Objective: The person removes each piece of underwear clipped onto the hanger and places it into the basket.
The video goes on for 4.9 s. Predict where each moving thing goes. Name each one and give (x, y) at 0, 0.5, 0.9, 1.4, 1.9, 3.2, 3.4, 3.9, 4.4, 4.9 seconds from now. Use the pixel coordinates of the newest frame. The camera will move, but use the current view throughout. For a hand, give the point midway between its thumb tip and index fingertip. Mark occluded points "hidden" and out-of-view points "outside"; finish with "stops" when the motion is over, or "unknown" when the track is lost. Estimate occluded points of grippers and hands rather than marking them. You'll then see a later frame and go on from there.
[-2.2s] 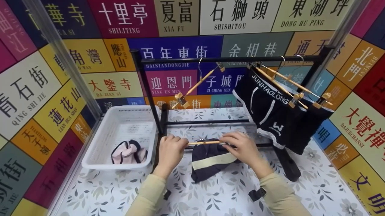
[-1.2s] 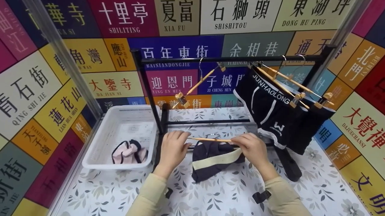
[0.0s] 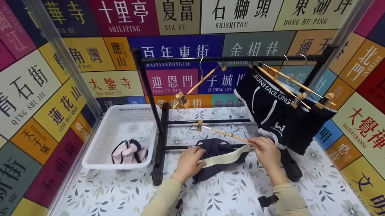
navy underwear with cream waistband: (219, 158) (220, 158) (220, 158) (221, 158) (223, 162) (188, 151) (180, 149) (157, 133) (140, 125) (126, 126)
wooden clip hanger: (230, 136) (231, 135) (232, 132) (232, 130) (235, 129) (249, 119) (251, 118) (254, 114) (259, 110) (261, 106)
left hand: (208, 153) (211, 159) (210, 162) (209, 164) (207, 167) (177, 135) (170, 130) (146, 115) (125, 107) (112, 106)
right hand: (252, 138) (253, 138) (253, 136) (253, 133) (256, 133) (272, 125) (273, 124) (278, 121) (282, 116) (284, 113)

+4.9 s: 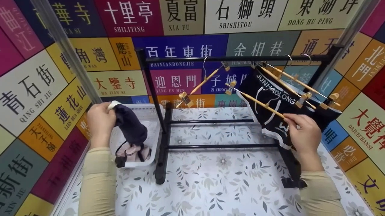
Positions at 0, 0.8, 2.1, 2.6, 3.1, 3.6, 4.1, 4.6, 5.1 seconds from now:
navy underwear with cream waistband: (130, 125) (141, 135) (145, 142) (145, 146) (141, 145) stops
wooden clip hanger: (265, 106) (270, 96) (270, 79) (268, 76) (263, 76) (257, 80) (258, 82) (263, 81) (263, 82)
left hand: (117, 105) (133, 126) (148, 145) (161, 135) (172, 135) (183, 141) (192, 145) (202, 145) (209, 142)
right hand: (288, 113) (294, 103) (293, 85) (290, 82) (285, 80) (278, 85) (275, 89) (280, 91) (292, 92)

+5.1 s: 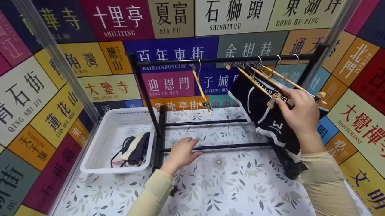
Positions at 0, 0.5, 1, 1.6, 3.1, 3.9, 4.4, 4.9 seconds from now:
black JUNHAOLONG boxer briefs with white trim: (263, 110) (263, 110) (263, 110) (267, 110) (270, 122) (258, 138) (247, 148) (235, 153)
wooden clip hanger: (272, 82) (272, 82) (273, 82) (274, 82) (276, 100) (257, 118) (238, 132) (227, 140)
left hand: (204, 143) (208, 138) (210, 136) (215, 132) (213, 137) (198, 145) (197, 135) (198, 132)
right hand: (282, 91) (296, 90) (298, 91) (302, 89) (310, 109) (290, 126) (273, 135) (261, 138)

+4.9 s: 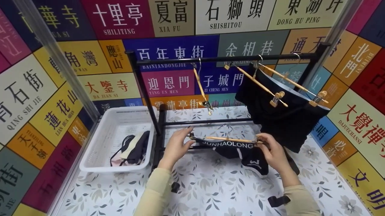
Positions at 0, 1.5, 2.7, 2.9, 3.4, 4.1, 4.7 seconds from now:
black JUNHAOLONG boxer briefs with white trim: (235, 152) (218, 156) (215, 158) (215, 158) (215, 159) (217, 159) (219, 159)
wooden clip hanger: (227, 139) (214, 143) (210, 145) stops
left hand: (198, 131) (186, 140) (182, 141) (182, 141) (183, 143) (194, 140) (198, 144)
right hand: (261, 137) (246, 137) (240, 139) stops

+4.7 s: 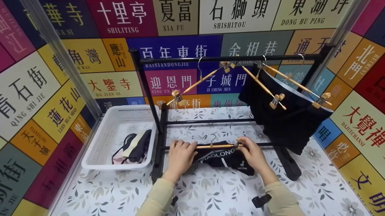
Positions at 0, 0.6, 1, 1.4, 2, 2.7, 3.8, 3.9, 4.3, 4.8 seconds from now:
right hand: (241, 140) (240, 141) (239, 140) (239, 139) (238, 139) (237, 136) (234, 137) (232, 138) (229, 143) (229, 145)

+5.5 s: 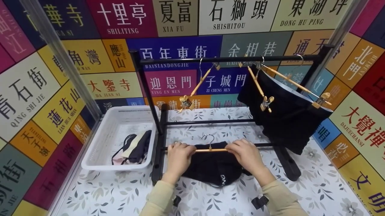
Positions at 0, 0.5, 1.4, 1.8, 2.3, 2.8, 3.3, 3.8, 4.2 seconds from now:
wooden clip hanger: (211, 150) (212, 149) (227, 143) (231, 144) (231, 145) (230, 147) stops
left hand: (199, 146) (199, 146) (212, 150) (216, 153) (218, 157) (219, 161) (218, 163) (218, 165) (219, 167)
right hand: (230, 146) (233, 145) (248, 143) (252, 145) (251, 148) (250, 150) stops

